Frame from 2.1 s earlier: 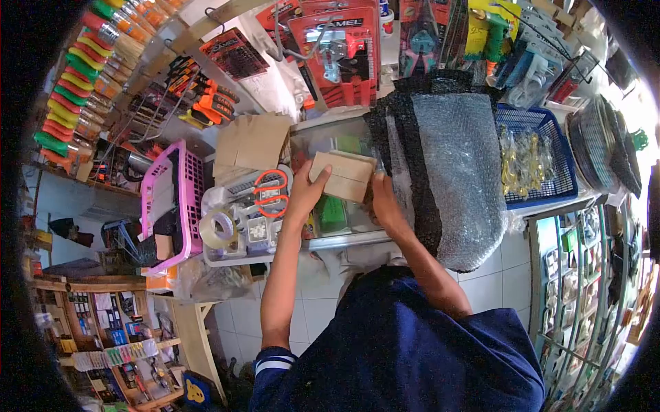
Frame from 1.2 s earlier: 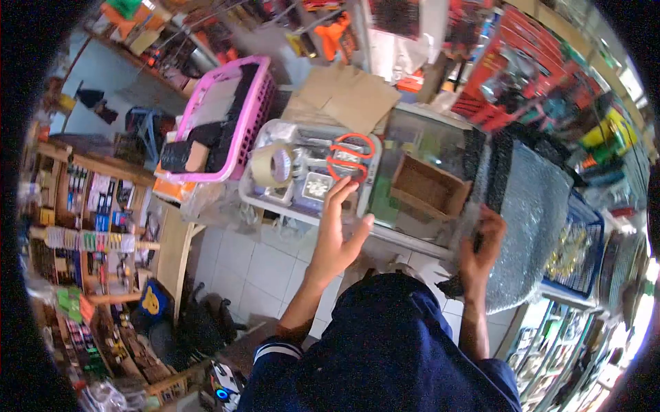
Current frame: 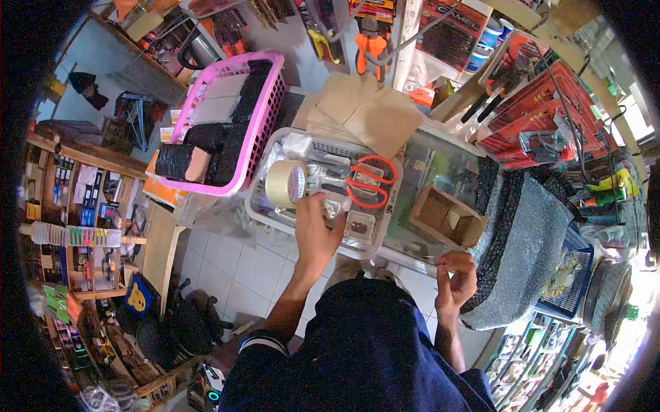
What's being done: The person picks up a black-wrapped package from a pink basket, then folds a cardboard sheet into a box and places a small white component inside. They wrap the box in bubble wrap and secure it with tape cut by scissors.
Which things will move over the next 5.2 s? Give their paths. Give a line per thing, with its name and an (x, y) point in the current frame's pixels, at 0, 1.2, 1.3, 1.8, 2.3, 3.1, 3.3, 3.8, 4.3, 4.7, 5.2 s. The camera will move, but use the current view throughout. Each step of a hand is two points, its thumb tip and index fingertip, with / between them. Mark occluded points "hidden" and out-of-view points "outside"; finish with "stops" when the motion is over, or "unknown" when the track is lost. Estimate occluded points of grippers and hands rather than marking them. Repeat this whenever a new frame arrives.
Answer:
small brown cardboard box: (447, 216) (447, 216) (447, 216) (446, 212) (455, 226) (456, 224) (456, 223) (449, 218) (429, 202) (418, 197) (418, 197)
white square electrical socket: (332, 208) (456, 221) (451, 220) (439, 217) (445, 223) hidden hidden hidden hidden hidden hidden
left hand: (340, 215)/(325, 196) (416, 230)/(426, 221) (414, 231)/(422, 224) (416, 237)/(420, 229) (422, 240)/(424, 208) (430, 223)/(437, 185) (429, 237)/(447, 206) (423, 238)/(438, 209) (278, 188)/(272, 155) (274, 170)/(272, 160) (262, 162)/(263, 151)
right hand: (440, 267)/(446, 265) (462, 217)/(466, 203) (451, 223)/(464, 210) (430, 231)/(439, 205) (484, 256)/(513, 237) (461, 242)/(472, 224) (459, 244)/(468, 229) (445, 244)/(457, 215) (437, 226)/(451, 194) (366, 199)/(362, 170) (363, 192)/(355, 168)

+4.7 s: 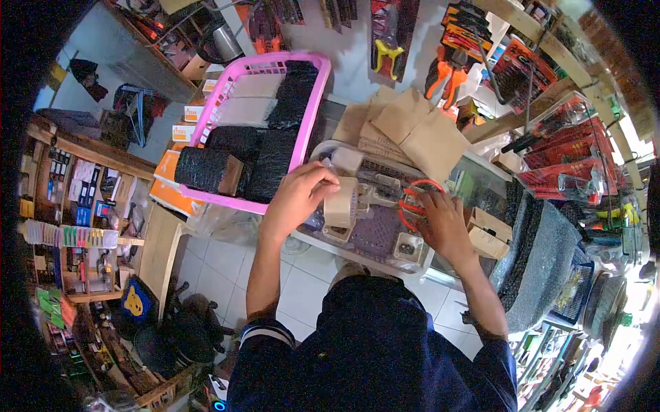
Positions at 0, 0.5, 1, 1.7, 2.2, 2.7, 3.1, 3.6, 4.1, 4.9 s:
orange-handled scissors: (410, 205) (407, 205) (391, 218) (379, 217) (382, 216) (390, 211) (381, 211) (381, 207) (413, 198) (419, 213)
roll of clear packing tape: (340, 202) (337, 198) (336, 209) (338, 219) (339, 223) (348, 220) (351, 221) (340, 215) stops
short strip of clear tape: hidden hidden hidden hidden hidden hidden hidden hidden (299, 185) (431, 271)
left hand: (338, 192)/(335, 180) (322, 181)/(323, 169) (316, 197)/(318, 192) (319, 202)/(326, 195) (330, 203)/(328, 195) (330, 203)/(333, 195) (336, 204)/(337, 197) (330, 196)/(328, 192) (287, 195)/(296, 182) (383, 267)/(424, 268)
right hand: (421, 223)/(421, 195) (421, 217)/(415, 194) (396, 245)/(402, 203) (380, 245)/(391, 204) (386, 244)/(390, 202) (382, 247)/(398, 191) (373, 251)/(387, 196) (387, 228)/(389, 191) (409, 221)/(423, 180) (438, 272)/(440, 245)

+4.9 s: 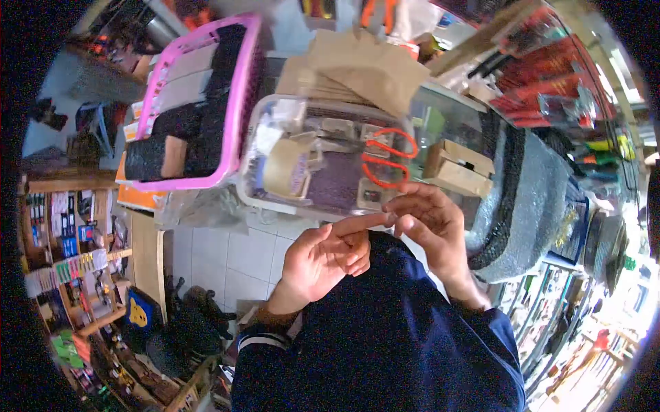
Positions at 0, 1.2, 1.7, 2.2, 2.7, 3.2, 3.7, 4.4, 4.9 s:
short strip of clear tape: (391, 217) (486, 171) (486, 169) (487, 173) (486, 168) (484, 171) (483, 166) (486, 173) (480, 172)
left hand: (325, 220)/(384, 215) (477, 195)/(477, 163) (475, 194)/(481, 170) (476, 194)/(480, 172) (475, 193)/(478, 174) (474, 191)/(473, 177) (476, 191)/(474, 174) (480, 197)/(484, 171) (471, 196)/(481, 171)
right hand: (400, 218)/(400, 184) (493, 172)/(496, 154) (489, 169)/(494, 156) (489, 171)/(501, 159) (488, 166)/(496, 162) (484, 168)/(487, 165) (481, 168)/(482, 151) (505, 160)/(498, 145) (486, 171)/(481, 176)

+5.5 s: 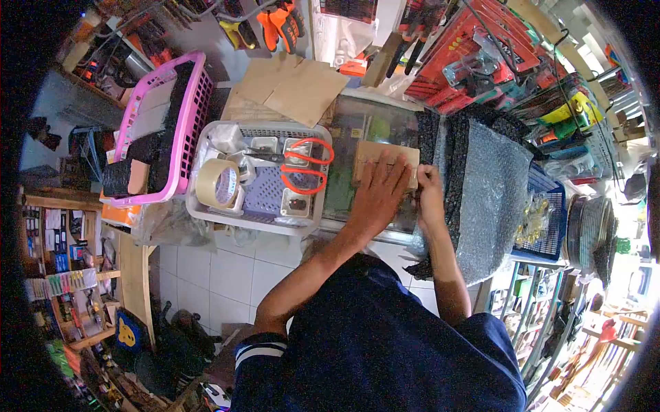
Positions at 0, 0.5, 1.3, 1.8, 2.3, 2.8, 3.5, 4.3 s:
small brown cardboard box: (387, 165) (387, 166) (386, 161) (417, 160) (519, 261) (519, 272) (506, 229) (490, 208)
clear bubble wrap sheet: (492, 198) (492, 198) (492, 198) (492, 198) (486, 207) (479, 211) (423, 193) (397, 183)
left hand: (400, 195)/(406, 167) (405, 193)/(412, 165) (293, 196)/(278, 169) (349, 267)/(354, 249) (472, 191)/(459, 180) (453, 160)/(449, 162) (387, 153)/(370, 142) (407, 205)/(403, 173)
right hand: (418, 167)/(417, 171) (426, 170)/(429, 168) (399, 191)/(400, 150) (427, 192)/(446, 158) (509, 288)/(530, 271) (510, 296)/(529, 280) (505, 253)/(510, 234) (493, 228)/(502, 213)

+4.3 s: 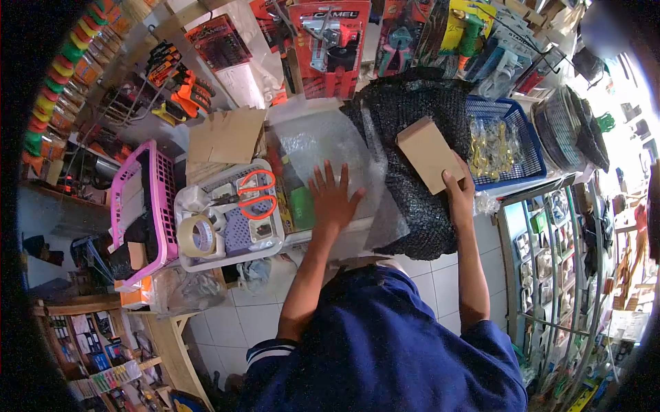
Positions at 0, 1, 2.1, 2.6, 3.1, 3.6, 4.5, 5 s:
small brown cardboard box: (430, 154) (336, 167) (317, 181) (316, 192) (319, 191) (300, 182) stops
clear bubble wrap sheet: (335, 175) (319, 185) (309, 200) (304, 178) (312, 167) (314, 164) stops
left hand: (361, 191)/(344, 166) (327, 257)/(329, 255) (325, 260)/(331, 261) (306, 189)/(313, 189) (333, 215)/(319, 186) (321, 203)/(309, 171) (307, 171)/(298, 171) (309, 173)/(303, 167)
right hand: (445, 172)/(451, 154) (361, 182)/(358, 148) (346, 196)/(329, 169) (351, 221)/(327, 168) (342, 179)/(337, 165) (344, 168)/(348, 166) (337, 159)/(340, 148) (333, 212)/(316, 181)

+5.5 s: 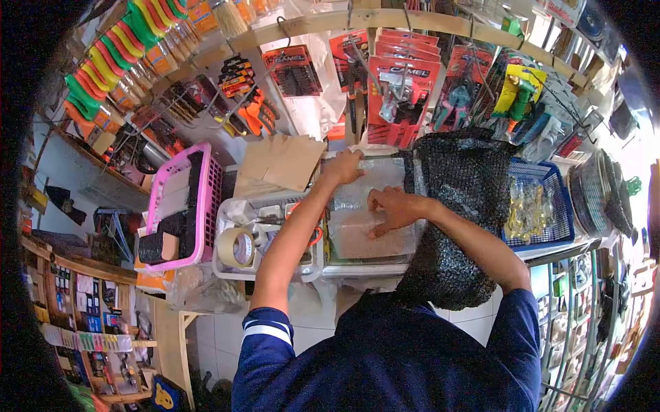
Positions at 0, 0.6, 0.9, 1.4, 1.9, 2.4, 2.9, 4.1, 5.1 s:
small brown cardboard box: (371, 240) (371, 240) (371, 240) (371, 240) (385, 223) (385, 217) (386, 215) (390, 212) (379, 213)
clear bubble wrap sheet: (372, 206) (370, 206) (368, 207) (377, 212) (378, 222) (376, 220) (377, 221) (380, 215) (375, 211)
left hand: (364, 173)/(359, 159) (365, 168)/(356, 160) (362, 169)/(354, 161) (370, 202)/(365, 197) (369, 245)/(372, 211) (367, 245)/(370, 209) (368, 246)/(371, 222) (369, 236)/(382, 205) (332, 229)/(323, 212)
right hand: (372, 238)/(374, 207) (371, 231)/(368, 215) (370, 229)/(369, 204) (377, 222)/(391, 212) (394, 233)/(401, 221) (390, 227)/(385, 213) (402, 235)/(391, 227) (398, 238)/(385, 225) (396, 233)/(387, 193)

